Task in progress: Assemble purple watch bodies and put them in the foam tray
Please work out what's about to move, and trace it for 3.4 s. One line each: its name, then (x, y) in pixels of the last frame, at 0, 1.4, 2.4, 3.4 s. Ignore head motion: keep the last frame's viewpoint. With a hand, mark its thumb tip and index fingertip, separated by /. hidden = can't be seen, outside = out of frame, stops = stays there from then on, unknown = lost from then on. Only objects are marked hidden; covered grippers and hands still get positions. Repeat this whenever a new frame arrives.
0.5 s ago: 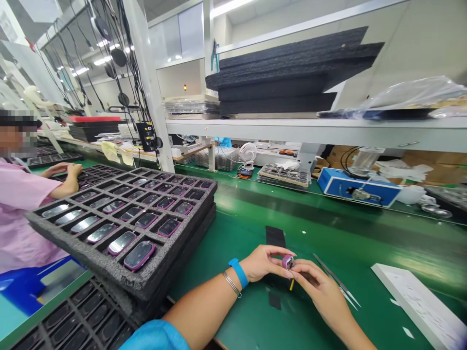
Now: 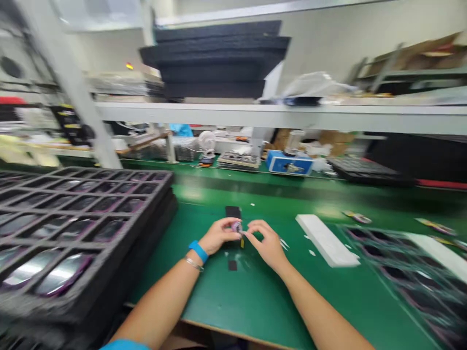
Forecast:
purple watch body: (237, 227) (243, 233) (242, 228) (243, 244)
left hand: (242, 238)/(241, 221) (249, 238)/(241, 224) (244, 231)/(240, 219) (251, 242)/(251, 237)
right hand: (248, 231)/(250, 236) (248, 235)/(247, 233) (246, 235)/(249, 223) (250, 232)/(247, 223)

